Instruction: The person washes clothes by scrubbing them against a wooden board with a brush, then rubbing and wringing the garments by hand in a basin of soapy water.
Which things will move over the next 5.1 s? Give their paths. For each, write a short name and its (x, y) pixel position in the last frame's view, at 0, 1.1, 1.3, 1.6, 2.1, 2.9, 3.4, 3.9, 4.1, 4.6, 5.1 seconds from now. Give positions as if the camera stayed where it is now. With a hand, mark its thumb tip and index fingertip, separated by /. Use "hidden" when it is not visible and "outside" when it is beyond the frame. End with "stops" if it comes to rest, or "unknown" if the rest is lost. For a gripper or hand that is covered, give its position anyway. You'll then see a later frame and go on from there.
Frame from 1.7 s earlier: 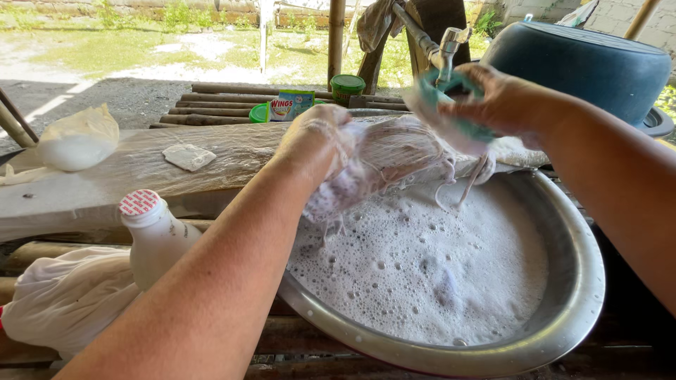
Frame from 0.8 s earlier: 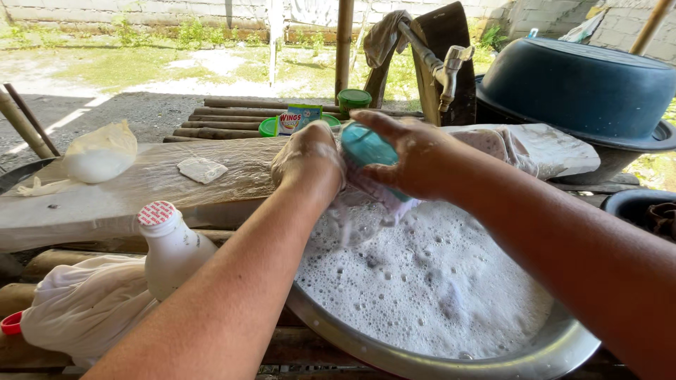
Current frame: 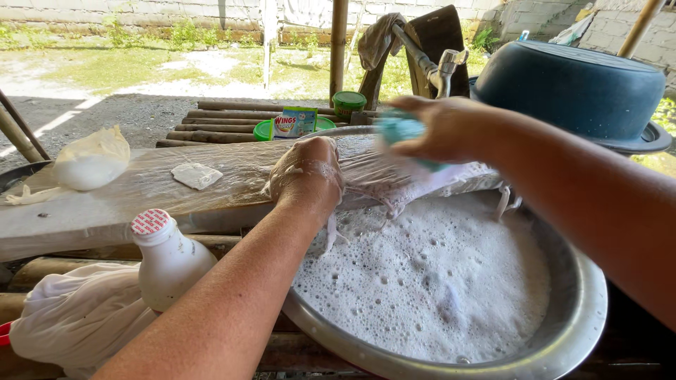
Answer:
teal scrub brush with white bristles: (407, 142) (452, 156) (505, 143) (467, 137) (508, 127) (342, 176) (364, 169) (365, 163) (329, 175) (390, 168) (473, 124)
wet pale lilac garment with thin straps: (396, 177) (402, 171) (414, 168) (410, 168) (422, 159) (380, 197) (334, 175) (333, 166) (325, 194) (348, 169) (436, 162)
left hand: (330, 178)/(329, 171) (332, 174)/(331, 164) (334, 166)/(333, 157) (344, 152)/(345, 157) (338, 150)/(331, 153) (294, 159)/(298, 162) (284, 178)/(289, 175) (279, 166)/(282, 173) (281, 163)/(280, 173) (287, 169)/(267, 177) (382, 165)/(351, 155)
right hand: (404, 154)/(394, 110) (440, 168)/(436, 123) (486, 151)/(488, 102) (458, 121)/(465, 124) (490, 138)/(524, 101) (339, 194)/(313, 137) (354, 183)/(336, 132) (349, 179)/(323, 127) (327, 192)/(304, 141) (373, 181)/(357, 131) (457, 119)/(480, 70)

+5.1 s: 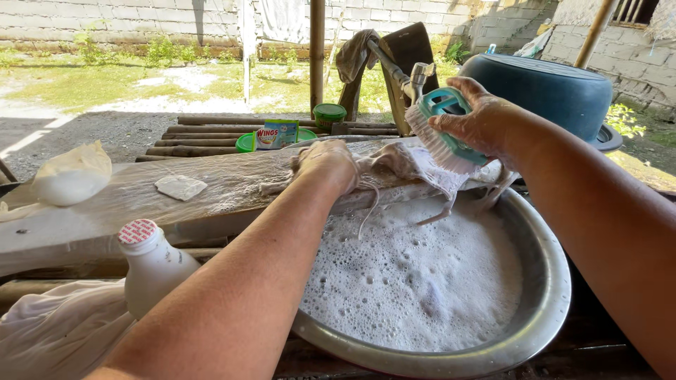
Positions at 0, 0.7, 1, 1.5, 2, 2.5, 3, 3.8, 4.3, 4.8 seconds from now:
teal scrub brush with white bristles: (444, 129) (376, 159) (423, 155) (470, 154) (355, 167) (361, 159) (397, 154) (490, 144) (490, 144) (345, 176)
wet pale lilac garment with thin straps: (412, 166) (356, 179) (374, 170) (424, 173) (347, 196) (350, 186) (368, 176) (390, 143) (371, 183) (337, 206)
left hand: (361, 170)/(331, 162) (300, 199)/(303, 192) (305, 162)/(308, 164) (417, 176)/(424, 181) (319, 172)/(324, 172) (324, 185)/(314, 194) (325, 182)/(315, 186) (334, 103)/(345, 105) (315, 153)/(293, 143) (304, 178)/(301, 167)
right hand: (429, 125)/(448, 79) (364, 176)/(348, 129) (407, 165)/(399, 123) (456, 156)/(465, 112) (345, 175)/(333, 121) (354, 169)/(338, 120) (388, 168)/(379, 127) (426, 163)/(420, 153) (468, 118)/(478, 96) (360, 186)/(357, 138)

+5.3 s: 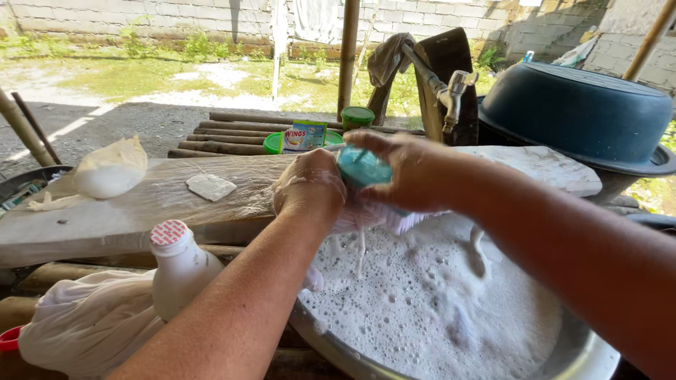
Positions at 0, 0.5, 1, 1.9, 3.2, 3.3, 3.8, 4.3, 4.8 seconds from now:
teal scrub brush with white bristles: (372, 183) (388, 193) (513, 202) (404, 180) (474, 168) (460, 166) (481, 165) (470, 166) (439, 167)
wet pale lilac garment with thin straps: (359, 213) (357, 210) (416, 184) (351, 194) (371, 180) (370, 179) (377, 181) (379, 182) (374, 189)
left hand: (332, 187)/(327, 179) (329, 188)/(328, 181) (417, 181)/(364, 164) (344, 169)/(332, 167) (356, 160)/(351, 140) (339, 168)/(341, 141) (331, 192)/(333, 178) (335, 194)/(339, 178) (341, 188)/(340, 173)
right hand: (377, 191)/(358, 136) (391, 205)/(381, 146) (533, 178)/(511, 188) (399, 185)/(398, 129) (449, 174)/(450, 123) (434, 175)/(433, 122) (451, 178)/(448, 125) (441, 176)/(443, 125) (421, 184)/(419, 131)

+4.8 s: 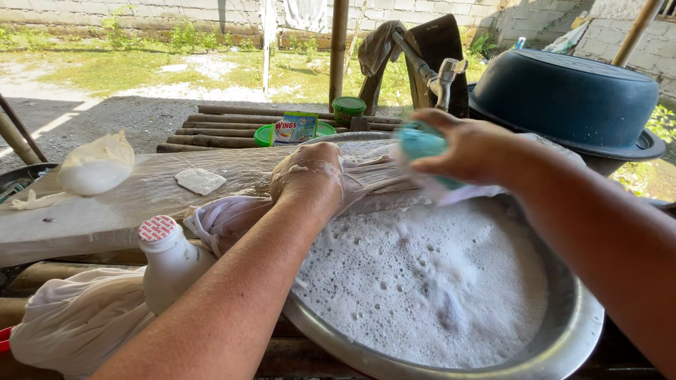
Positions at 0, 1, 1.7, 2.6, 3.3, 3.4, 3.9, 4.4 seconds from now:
teal scrub brush with white bristles: (428, 158) (427, 157) (437, 157) (422, 163) (514, 116) (531, 122) (420, 174) (450, 159)
wet pale lilac garment with thin straps: (364, 182) (368, 184) (361, 176) (364, 187) (362, 214) (359, 206) (361, 212) (362, 200)
left hand: (331, 182)/(330, 167) (335, 182)/(335, 165) (342, 172)/(336, 162) (338, 182)/(335, 170) (400, 192)/(400, 194) (393, 179)/(389, 183) (361, 187)/(359, 183) (364, 188)/(361, 183)
right hand: (411, 175)/(409, 122) (424, 173)/(423, 120) (423, 173)/(419, 122) (409, 179)/(407, 128) (565, 97)/(506, 119) (565, 119)/(512, 99) (413, 188)/(404, 136) (433, 179)/(427, 125)

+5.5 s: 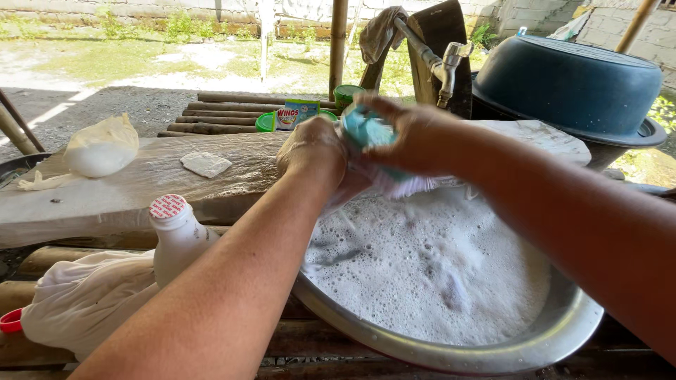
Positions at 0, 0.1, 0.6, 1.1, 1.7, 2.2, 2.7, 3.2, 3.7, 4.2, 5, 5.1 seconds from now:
teal scrub brush with white bristles: (378, 146) (407, 152) (416, 143) (430, 103) (429, 98) (383, 147) (370, 175) (385, 172) (403, 162) (410, 162) (466, 126) (423, 126)
wet pale lilac garment with thin straps: (359, 177) (370, 171) (379, 173) (383, 171) (417, 159) (369, 174) (418, 177) (474, 152) (439, 181) (403, 183) (423, 157) (411, 165)
left hand: (340, 145)/(334, 138) (334, 156)/(329, 147) (333, 162)/(330, 154) (390, 109)/(398, 118) (328, 168)/(342, 147) (323, 167)/(315, 166) (328, 168)/(314, 168) (324, 167)/(316, 165) (323, 164)/(315, 165) (324, 170)/(316, 169) (349, 160)/(342, 149) (345, 177)/(339, 165)
right hand: (376, 148)/(377, 86) (393, 160)/(387, 110) (404, 156)/(397, 106) (464, 119)/(425, 102) (421, 121)/(425, 69) (382, 169)/(376, 113) (378, 186)/(367, 128) (388, 188)/(378, 125) (396, 174)/(387, 123) (397, 172)/(393, 123) (448, 140)/(452, 85) (416, 154)/(410, 95)

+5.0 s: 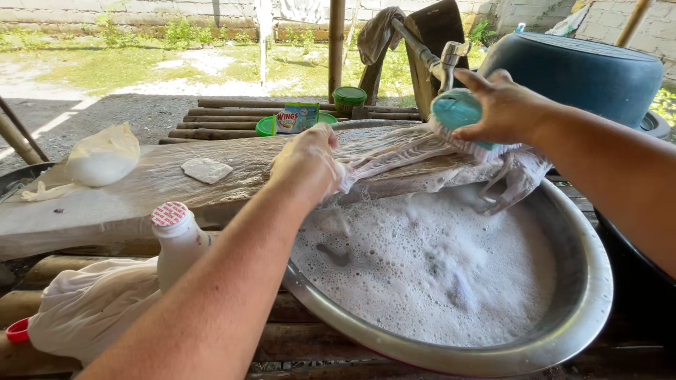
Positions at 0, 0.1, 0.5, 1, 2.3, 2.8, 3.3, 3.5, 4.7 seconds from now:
teal scrub brush with white bristles: (465, 123) (421, 125) (421, 140) (383, 168) (390, 142) (503, 96) (513, 137) (503, 144) (453, 117)
wet pale lilac garment with thin straps: (423, 156) (410, 165) (395, 164) (471, 130) (424, 171) (463, 154) (460, 146) (454, 142) (435, 165)
left hand: (348, 163)/(341, 152) (345, 179)/(338, 168) (335, 178)/(339, 165) (348, 179)/(333, 160) (337, 185)/(333, 163) (395, 149)/(386, 147) (440, 141)/(419, 134) (428, 119)/(417, 126) (361, 178)/(343, 187)
right hand: (447, 138)/(449, 82) (415, 153)/(407, 94) (402, 161)/(389, 109) (386, 186)/(364, 126) (389, 163)/(371, 112) (485, 107)/(503, 57) (498, 139)/(516, 90) (485, 149)/(497, 94) (441, 133)/(447, 79)

